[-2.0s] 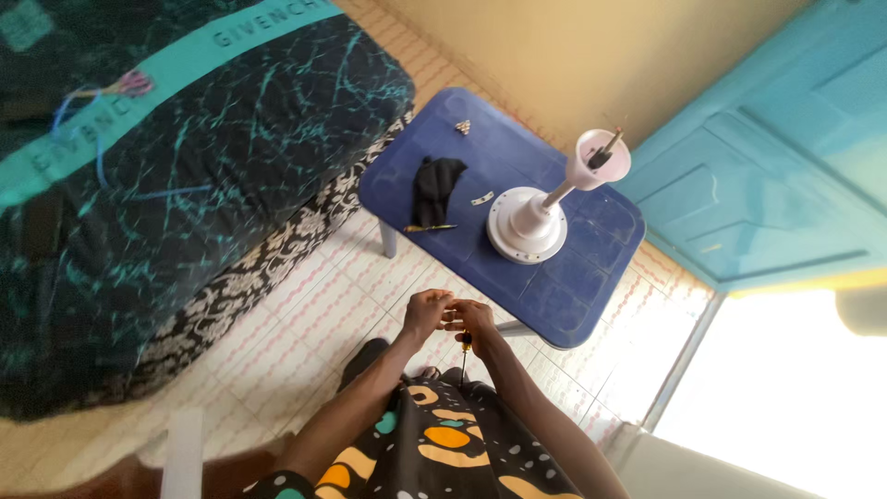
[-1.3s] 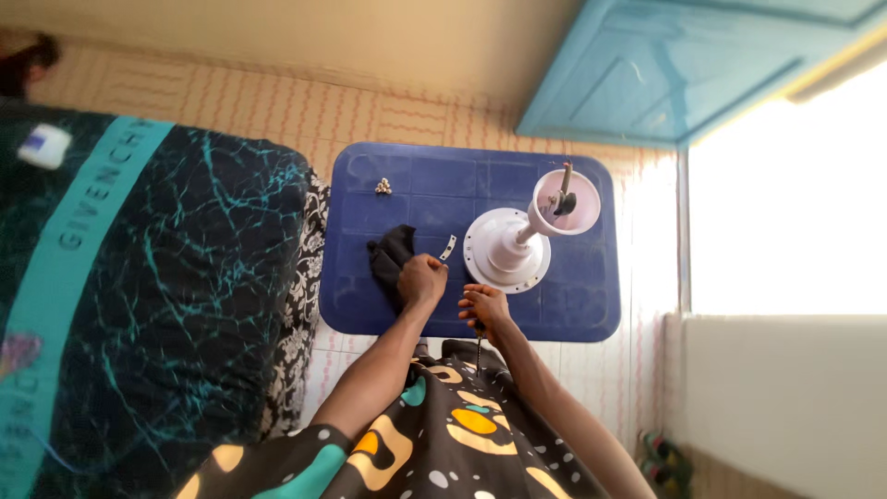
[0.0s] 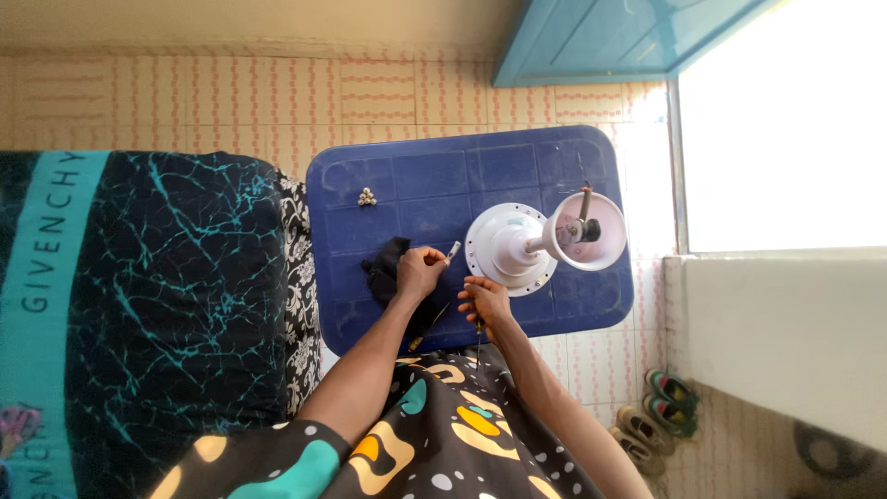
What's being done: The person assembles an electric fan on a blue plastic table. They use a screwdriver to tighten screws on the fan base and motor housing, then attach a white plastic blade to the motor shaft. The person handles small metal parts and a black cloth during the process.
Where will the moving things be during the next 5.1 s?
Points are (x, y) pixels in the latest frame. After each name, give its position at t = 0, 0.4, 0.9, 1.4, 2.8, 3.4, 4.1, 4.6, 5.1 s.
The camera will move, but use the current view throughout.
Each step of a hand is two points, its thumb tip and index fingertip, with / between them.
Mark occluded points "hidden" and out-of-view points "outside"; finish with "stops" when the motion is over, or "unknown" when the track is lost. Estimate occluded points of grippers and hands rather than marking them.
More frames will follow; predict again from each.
small metal bracket plate: (453, 251) (442, 265) (422, 298) (412, 428) outside outside outside stops
black and yellow screwdriver: (480, 330) (468, 317) (466, 348) (454, 447) outside outside outside outside outside
left hand: (447, 259)/(443, 258) (434, 281)/(432, 276) (424, 332)/(421, 325) (411, 478)/(417, 468) outside outside outside outside outside
right hand: (468, 284)/(465, 282) (450, 270)/(447, 272) (430, 310)/(429, 314) (412, 441)/(409, 444) outside outside outside outside outside

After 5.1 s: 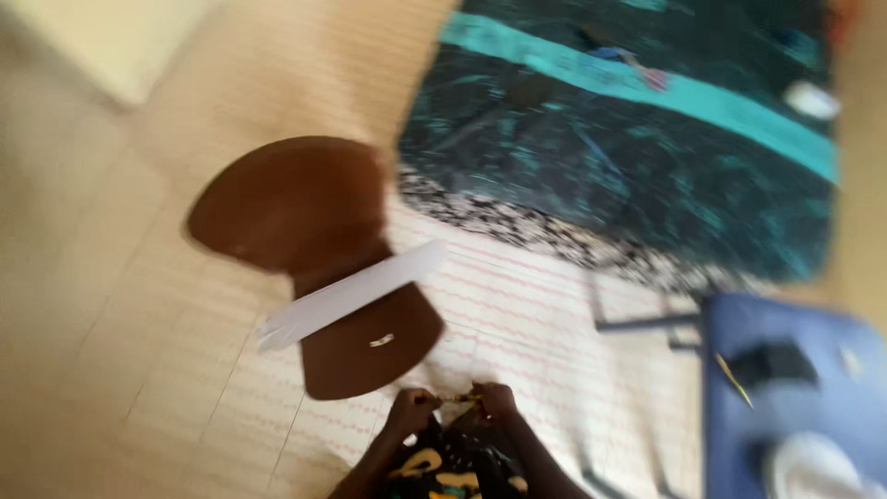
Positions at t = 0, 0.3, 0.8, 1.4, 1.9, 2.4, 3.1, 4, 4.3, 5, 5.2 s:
black and yellow screwdriver: (467, 398) (541, 399) (650, 383) (719, 349) (751, 329) (803, 365) (809, 361) (821, 357) (820, 350) (827, 343) (812, 345)
white fan motor with downrod: (818, 471) (818, 471) (818, 471) (818, 471) (818, 471) (818, 471) (788, 324) (791, 315) stops
left hand: (443, 398)/(438, 407) (519, 391)/(515, 398) (636, 361)/(624, 369) (723, 323)/(706, 325) (762, 307)/(756, 303) (862, 324)/outside (850, 324)/(869, 313) (844, 318)/(865, 313) (842, 318)/(865, 316) (835, 323)/(853, 320) (835, 321)/(856, 320)
right hand: (473, 380)/(467, 389) (557, 389)/(555, 402) (671, 390)/(658, 387) (735, 353)/(714, 353) (758, 337)/(739, 334) (807, 374)/(795, 365) (811, 368)/(804, 364) (831, 367)/(819, 364) (827, 361)/(804, 340) (824, 349)/(822, 339) (817, 350)/(805, 342)

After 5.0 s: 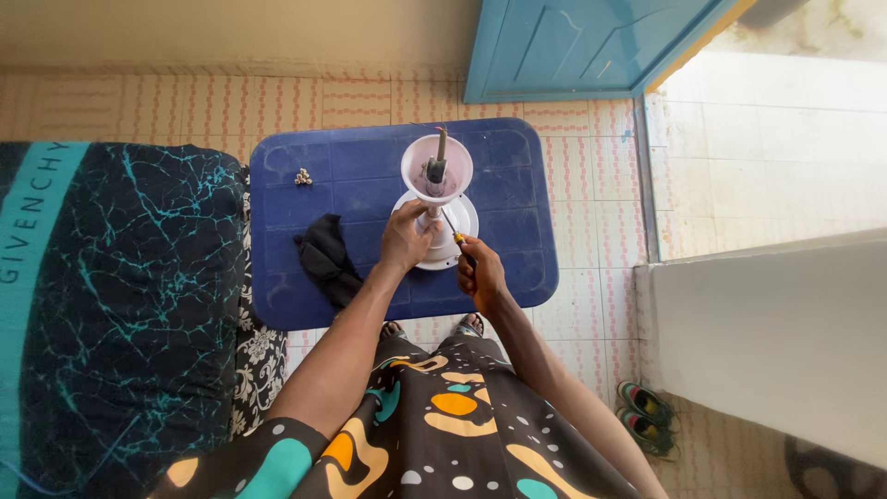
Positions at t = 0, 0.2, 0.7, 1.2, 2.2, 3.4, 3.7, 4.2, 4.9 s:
black and yellow screwdriver: (460, 240) (463, 252) (463, 254) (463, 254) (457, 255) (452, 245) (455, 245) (463, 249) (451, 266)
left hand: (440, 224)/(436, 205) (438, 222)/(437, 202) (440, 217)/(436, 198) (438, 219)/(439, 198) (435, 222)/(435, 203) (437, 225)/(439, 206) (438, 225)/(438, 207) (446, 233)/(451, 241) (444, 254)/(451, 262)
right hand: (467, 248)/(456, 239) (468, 253)/(459, 253) (469, 255)/(461, 254) (462, 255)/(461, 251) (448, 258)/(460, 250) (453, 250)/(448, 245) (455, 255)/(459, 244) (450, 250)/(459, 243) (450, 269)/(443, 280)

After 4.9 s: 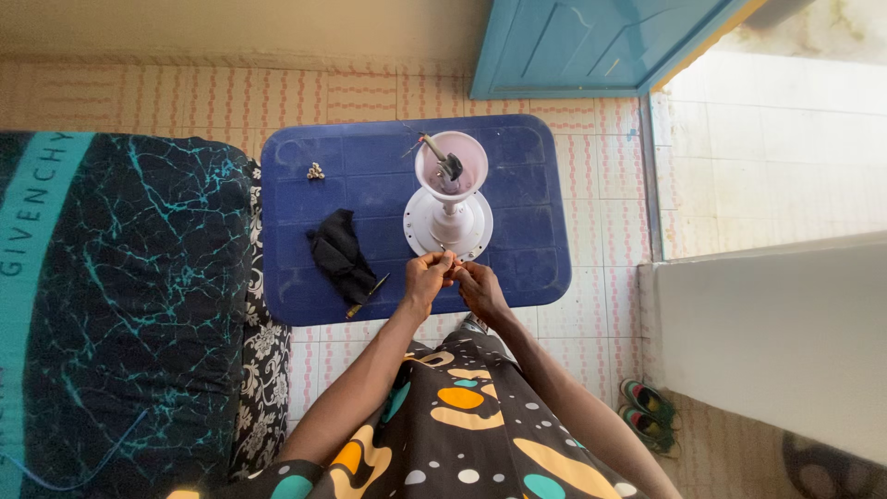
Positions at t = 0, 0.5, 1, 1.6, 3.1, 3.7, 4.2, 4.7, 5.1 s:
black and yellow screwdriver: (459, 266) (453, 280) (459, 274) (462, 283) (462, 286) (473, 289) (466, 290) stops
left hand: (451, 254)/(458, 262) (402, 234)/(411, 234) (443, 277)/(445, 270) (446, 285)/(448, 278) (447, 289)/(449, 281) (453, 288)/(456, 280) (450, 294)/(456, 287) stops
right hand: (458, 269)/(451, 281) (449, 276)/(449, 287) (460, 273)/(452, 277) (461, 281)/(461, 292) (466, 281)/(461, 294) (480, 277)/(466, 293) (468, 283)/(464, 299) (463, 286)/(466, 302) (461, 288)/(468, 304)

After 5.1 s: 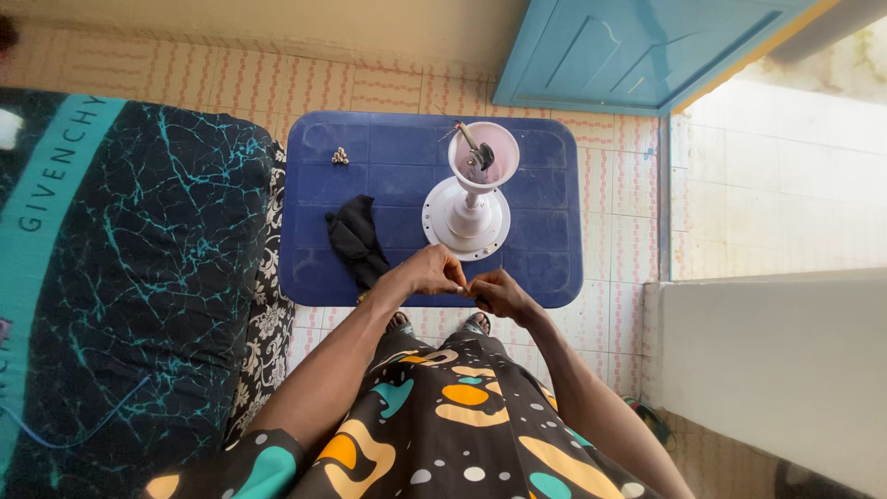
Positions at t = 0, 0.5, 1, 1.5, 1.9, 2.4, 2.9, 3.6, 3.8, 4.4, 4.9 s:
black and yellow screwdriver: (470, 292) (470, 272) (460, 272) (447, 277) (433, 269) (422, 267) (399, 263) (395, 261) (394, 260) stops
thin yellow screwdriver: (364, 295) (364, 295) (364, 295) (364, 295) (391, 262) (386, 265) (382, 263) (438, 263) (477, 258) (501, 218) (501, 223)
left hand: (456, 291)/(458, 286) (442, 234)/(448, 240) (435, 236)/(443, 242) (429, 238)/(438, 242) (398, 273)/(396, 265) (391, 282)/(392, 277) (395, 276)/(394, 272) (441, 271)/(439, 274) (452, 249)/(448, 247) (471, 215)/(464, 199) (466, 216)/(459, 202)
right hand: (469, 285)/(474, 302) (474, 267)/(466, 280) (465, 257)/(459, 275) (449, 263)/(439, 281) (433, 283)/(435, 269) (426, 284)/(434, 267) (410, 272)/(419, 255) (455, 270)/(445, 276) (491, 263)/(490, 267) (505, 223)/(508, 229) (500, 225)/(503, 231)

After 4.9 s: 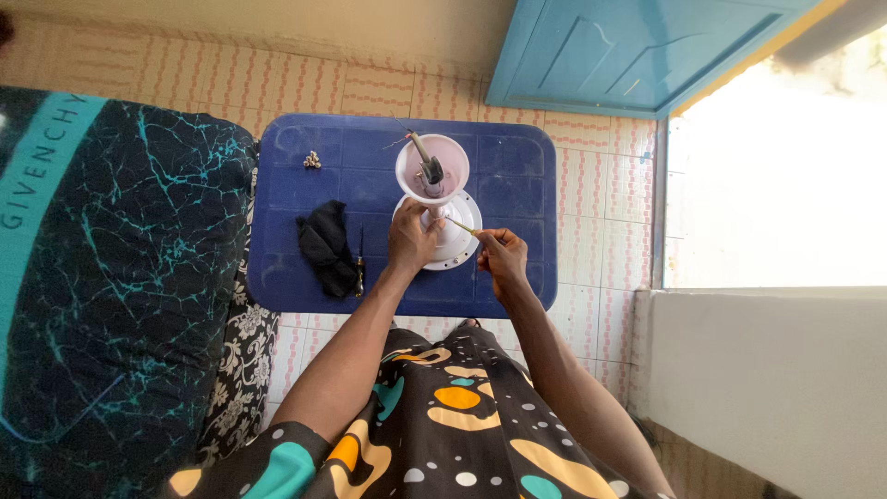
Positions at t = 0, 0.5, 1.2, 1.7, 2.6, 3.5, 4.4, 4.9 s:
thin yellow screwdriver: (471, 231) (473, 234) (472, 244) (467, 241) (458, 238) (465, 233) (461, 237) (464, 250)
left hand: (444, 222)/(436, 208) (443, 225)/(435, 211) (442, 228)/(439, 208) (444, 230)/(441, 208) (441, 229)/(436, 214) (455, 230)/(459, 229) (438, 237)/(422, 222) (440, 235)/(432, 219)
right hand: (478, 232)/(481, 238) (478, 233)/(481, 240) (476, 239)/(458, 249) (471, 244)/(472, 246) (462, 241)/(459, 242) (483, 220)/(483, 225) (475, 218)/(468, 238) (477, 235)/(454, 249)

